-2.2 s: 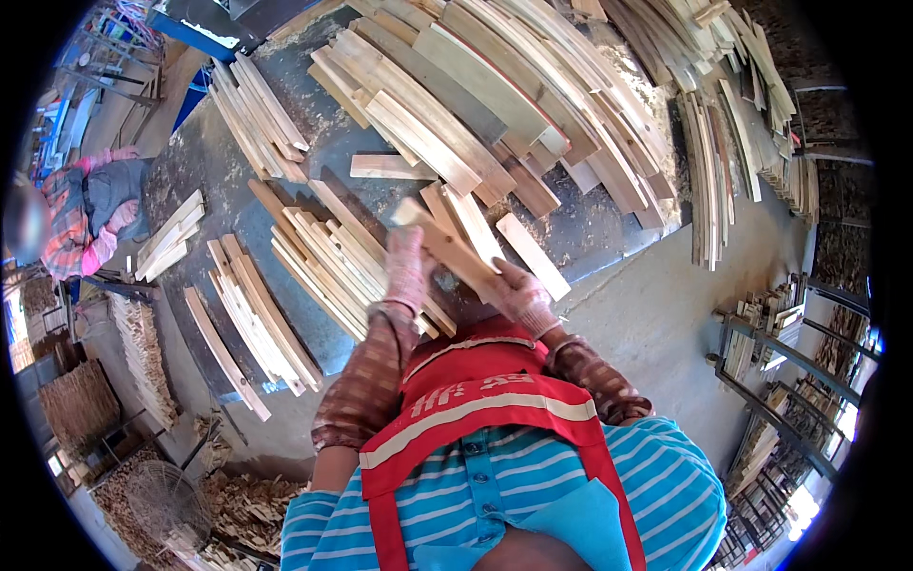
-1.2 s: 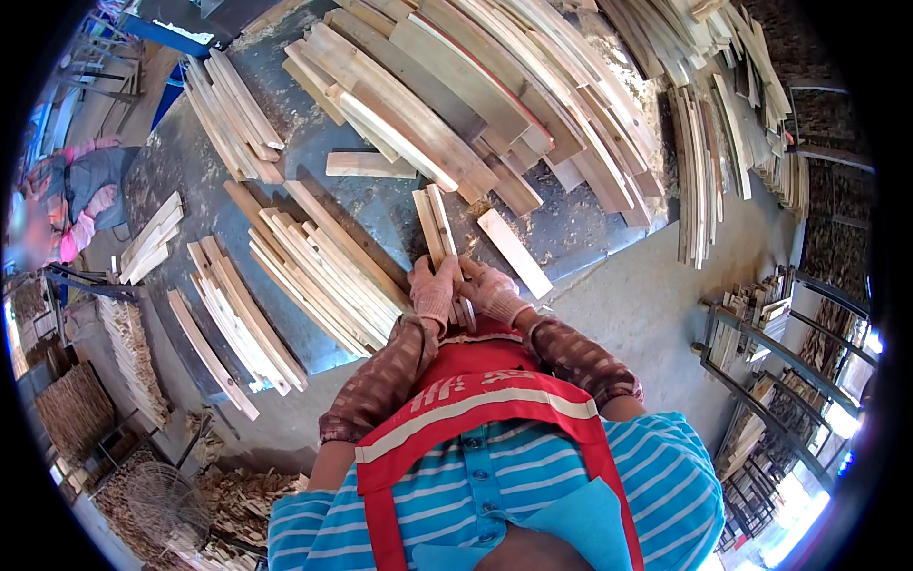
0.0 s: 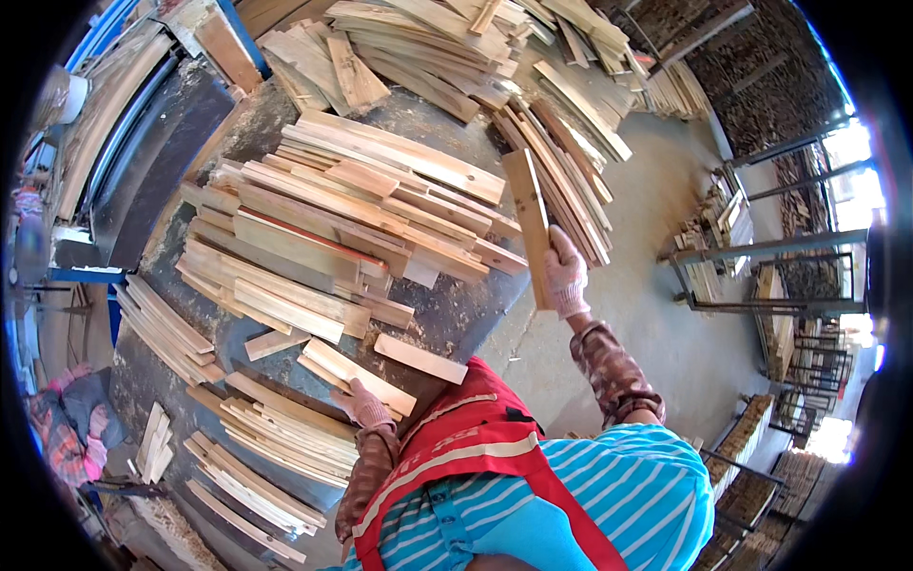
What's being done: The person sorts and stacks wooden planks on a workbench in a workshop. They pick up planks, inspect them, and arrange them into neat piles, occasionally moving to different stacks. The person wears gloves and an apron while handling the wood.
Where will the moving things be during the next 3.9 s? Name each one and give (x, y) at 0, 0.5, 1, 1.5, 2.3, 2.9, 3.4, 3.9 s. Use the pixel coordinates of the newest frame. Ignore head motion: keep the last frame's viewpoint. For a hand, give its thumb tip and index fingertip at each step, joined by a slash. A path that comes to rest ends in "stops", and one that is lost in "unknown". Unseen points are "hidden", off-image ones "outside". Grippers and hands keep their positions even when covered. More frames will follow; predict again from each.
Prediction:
short knotted plank: (531, 228) (465, 139) (498, 154) stops
long pale knotted plank: (407, 154) (407, 154) (376, 135) (286, 204) (182, 387) (169, 341) (174, 340) (145, 343)
left hand: (355, 380)/(332, 389) (363, 382)/(343, 390) (378, 372)/(345, 384) (361, 356)/(338, 357) (199, 398)/(199, 396) (169, 338)/(161, 341) (156, 316)/(148, 304) (161, 345)/(140, 332)
right hand: (551, 252)/(551, 230) (454, 178)/(446, 146) (456, 176)/(461, 141) (397, 296)/(390, 253) (306, 397)/(304, 379) (204, 341)/(199, 313) (236, 385)/(207, 349) (184, 355)/(177, 324)

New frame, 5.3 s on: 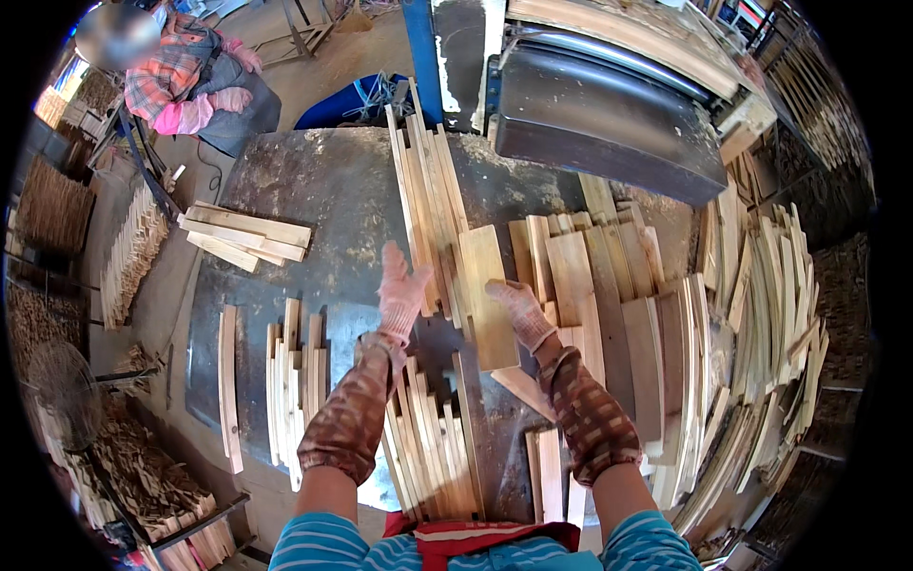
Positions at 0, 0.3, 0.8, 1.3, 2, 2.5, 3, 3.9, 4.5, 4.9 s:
short wide cream board: (486, 295) (501, 333) (507, 406) (463, 451) (398, 277) (399, 236) (398, 233) (358, 214) (367, 233) (367, 233)
short light tan plank: (572, 379) (572, 379) (572, 379) (572, 379) (572, 379) (571, 375) (562, 398) (527, 354) stops
long wide tan plank: (575, 293) (575, 293) (575, 293) (575, 293) (575, 293) (575, 293) (575, 293) (575, 293) (570, 319) (581, 340)
left hand: (429, 268)/(393, 247) (384, 408)/(351, 389) (406, 441)/(366, 409) (454, 483)/(461, 446) (409, 291)/(405, 282) (398, 240)/(403, 244) (401, 248)/(403, 244) (346, 215)/(353, 217) (392, 296)/(392, 280) (501, 425)/(499, 410)
right hand: (490, 286)/(484, 284) (511, 328)/(497, 324) (525, 402)/(499, 379) (542, 437)/(571, 411) (564, 429)/(579, 402) (573, 433)/(590, 400) (561, 452)/(556, 422) (571, 426)/(596, 397) (575, 427)/(592, 395) (602, 426)/(600, 402)

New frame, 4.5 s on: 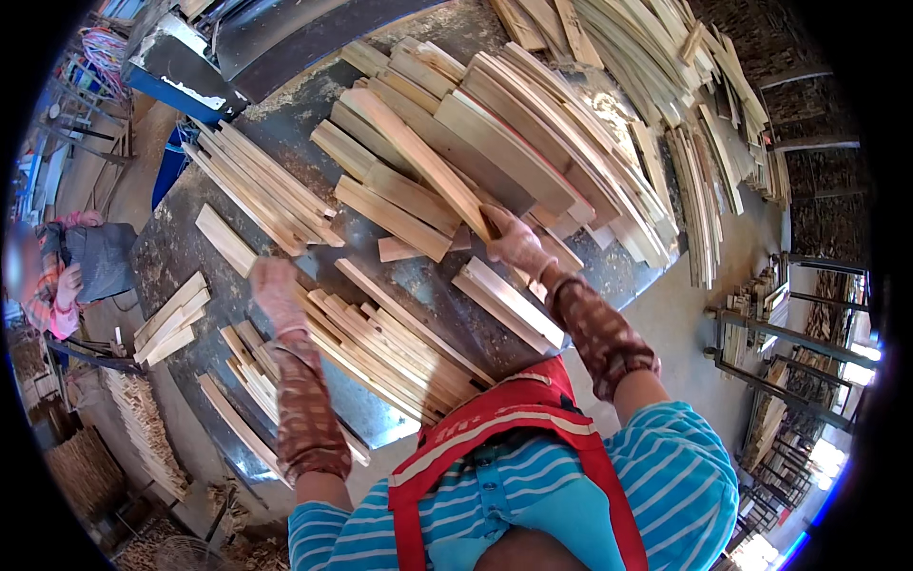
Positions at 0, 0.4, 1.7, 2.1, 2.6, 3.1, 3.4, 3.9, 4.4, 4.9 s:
long wide tan plank: (428, 166) (457, 176) (536, 230) (634, 282) (682, 218) (667, 164) (667, 165) (624, 155) (632, 134) (632, 134)
left hand: (272, 266)/(267, 255) (424, 292)/(419, 281) (529, 354)/(516, 316) (490, 344)/(481, 326) (528, 266)/(511, 241) (630, 206)/(610, 196) (622, 222)/(595, 207) (625, 217)/(616, 209) (588, 193)/(569, 188) (562, 182)/(555, 178)
right hand: (493, 246)/(488, 208) (516, 227)/(497, 209) (512, 310)/(541, 266) (611, 342)/(645, 316) (688, 259)/(686, 236) (672, 205)/(672, 184) (671, 199)/(671, 181) (624, 192)/(634, 175) (605, 134)/(599, 138) (593, 137)/(592, 133)

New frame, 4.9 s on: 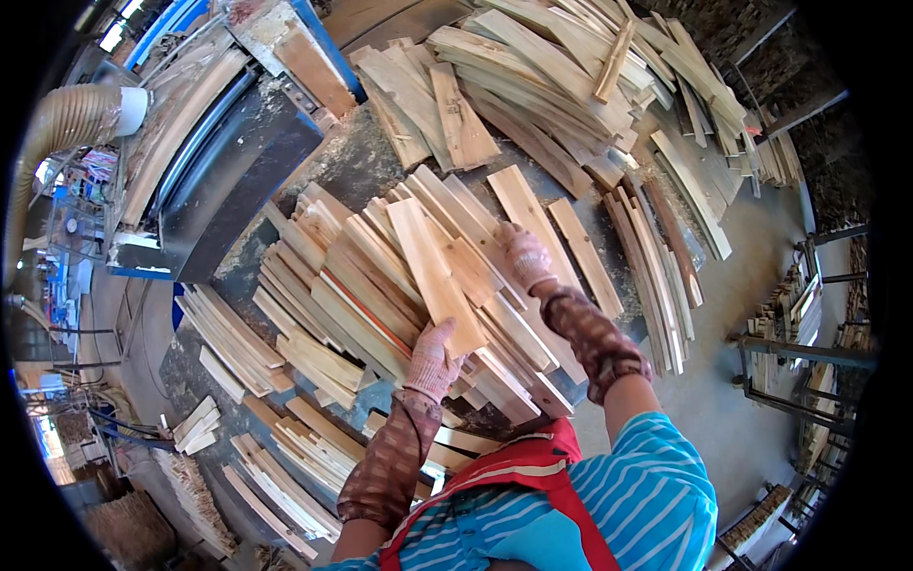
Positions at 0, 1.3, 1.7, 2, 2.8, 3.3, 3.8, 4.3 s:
medium pinkish plank: (435, 276) (408, 321) (401, 324) (400, 328) (355, 413) (333, 403) (246, 434) (211, 347)
medium beige plank: (488, 228) (552, 267) stops
long whitish plank: hidden (477, 243) (483, 250) (506, 286) (472, 306) (388, 381) (266, 432) (224, 348)
medium pale plank: hidden hidden hidden hidden (421, 304) (421, 304) (421, 304) (411, 287)
left hand: (450, 320)/(451, 311) (421, 370)/(420, 355) (419, 376)/(421, 362) (420, 380)/(425, 364) (388, 453)/(386, 435) (380, 452)/(388, 431) (290, 455)/(291, 441) (231, 351)/(229, 352)
right hand: (502, 241)/(504, 233) (532, 287)/(537, 267) (513, 287)/(530, 285) (520, 306)/(544, 307) (487, 325)/(475, 305) (406, 389)/(393, 377) (382, 419)/(383, 401) (445, 350)/(446, 334)

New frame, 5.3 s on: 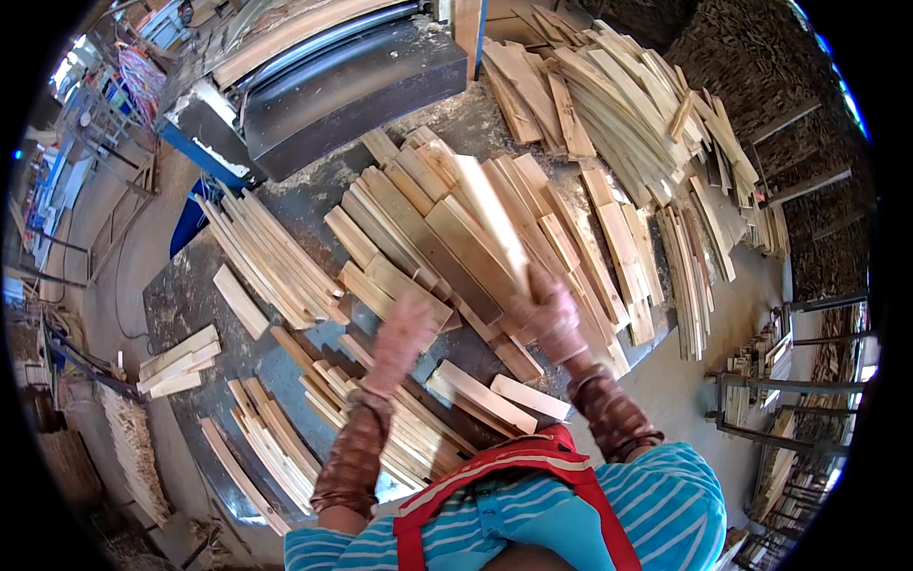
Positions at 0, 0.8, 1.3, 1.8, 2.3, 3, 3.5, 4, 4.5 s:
short wide cream board: (241, 301) (241, 301) (234, 295) (239, 272) hidden hidden hidden hidden hidden
medium pale plank: (495, 228) (239, 280) (253, 284) hidden hidden hidden hidden hidden hidden
wide golden knotted plank: hidden hidden hidden hidden (493, 272) (470, 301) (461, 320) (456, 320) (610, 282)
medium golden plank: hidden hidden hidden hidden hidden (480, 286) (499, 297) (514, 277) (525, 294)
left hand: (431, 321)/(415, 290) (239, 266)/(238, 269) (249, 295)/(240, 312) (257, 282)/(260, 284) (352, 327)/(340, 311) (500, 341)/(506, 338) (467, 354)/(474, 347) (456, 364)/(457, 355) (531, 370)/(518, 336)
right hand: (513, 302)/(530, 269) (545, 289)/(546, 264) (554, 285)/(560, 264) (550, 291)/(551, 272) (535, 324)/(562, 289) (494, 399)/(510, 342) (557, 343)/(551, 327) (540, 344)/(546, 325) (595, 332)/(616, 305)

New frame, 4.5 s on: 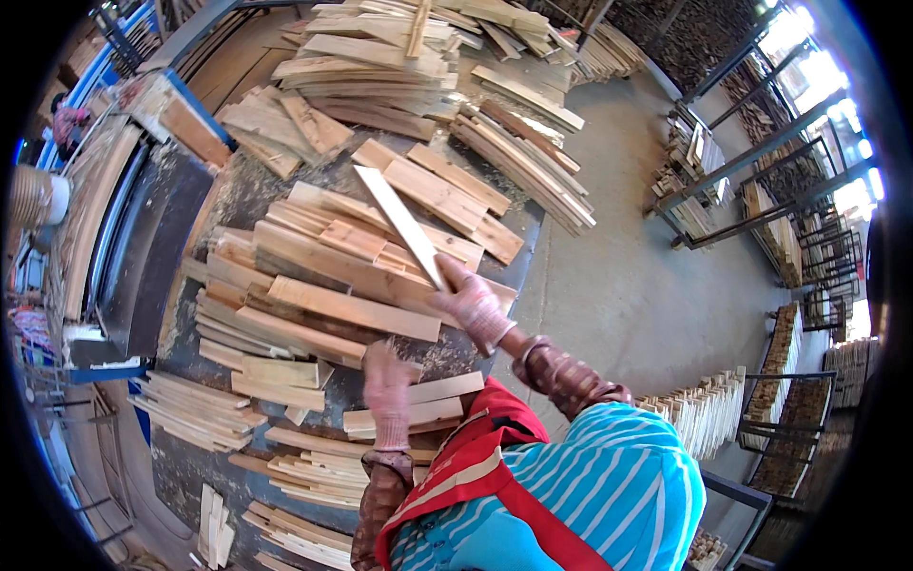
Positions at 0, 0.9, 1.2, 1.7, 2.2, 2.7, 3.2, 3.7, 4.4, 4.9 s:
short knotted plank: (459, 178) (459, 178) (451, 178) (367, 190) (317, 359) (340, 522) (353, 495) (359, 496) (313, 503) (294, 411)
wide golden knotted plank: (414, 243) (416, 187) (425, 191) stops
short smooth pale plank: (302, 337) (294, 337) (297, 338) (291, 342) (310, 370) (340, 531) (350, 505) (354, 510) (320, 506) (309, 485)
left hand: (404, 368)/(374, 346) (353, 357)/(336, 364) (345, 369)/(340, 361) (334, 377)/(331, 369) (350, 385)/(346, 374) (382, 521)/(371, 521) (382, 495)/(380, 492) (383, 499)/(378, 498) (364, 511)/(351, 496) (369, 484)/(352, 472)
right hand: (430, 298)/(441, 255) (455, 198)/(461, 185) (487, 209)/(485, 191) (412, 232)/(409, 208) (372, 373)/(352, 361) (428, 410)/(420, 398) (422, 446)/(415, 432) (424, 442)/(419, 426) (351, 490)/(342, 470) (352, 436)/(342, 418)

